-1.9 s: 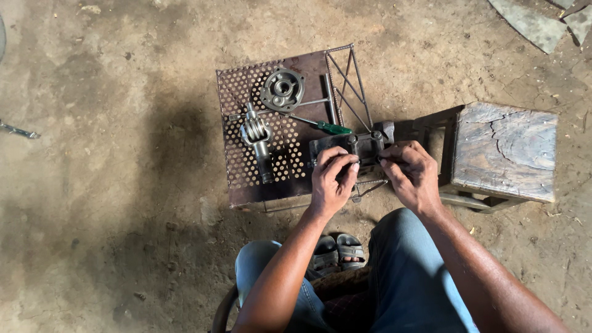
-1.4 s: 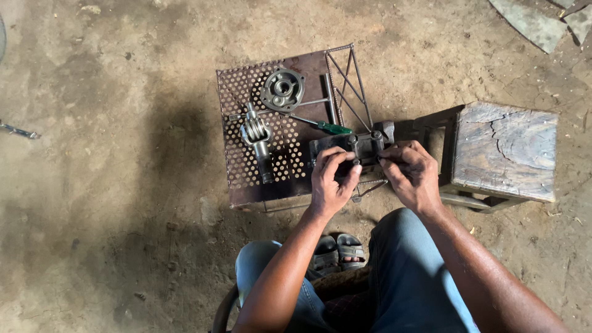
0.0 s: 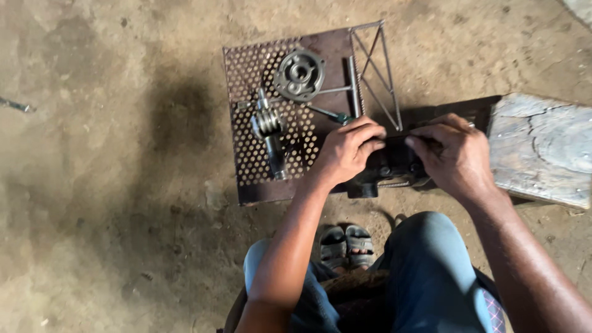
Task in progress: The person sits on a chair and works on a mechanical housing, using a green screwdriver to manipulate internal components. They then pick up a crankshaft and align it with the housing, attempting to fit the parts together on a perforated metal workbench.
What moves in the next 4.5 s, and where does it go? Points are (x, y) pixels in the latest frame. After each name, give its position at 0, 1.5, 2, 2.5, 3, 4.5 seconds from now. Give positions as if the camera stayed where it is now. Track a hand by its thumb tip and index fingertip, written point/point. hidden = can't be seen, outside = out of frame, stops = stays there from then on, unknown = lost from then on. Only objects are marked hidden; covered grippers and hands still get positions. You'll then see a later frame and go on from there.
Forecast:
dark metal gearbox housing: (387, 160) (364, 160) (373, 155) (378, 153) (381, 153) (384, 148)
left hand: (379, 144)/(380, 132) (314, 143)/(308, 137) (326, 134)/(325, 158) (369, 137)/(365, 125) (377, 135)/(374, 128) (410, 164)/(411, 154)
right hand: (412, 142)/(419, 132) (434, 99)/(428, 104) (425, 113)/(403, 124) (403, 135)/(406, 125) (403, 135)/(407, 126) (423, 115)/(412, 113)

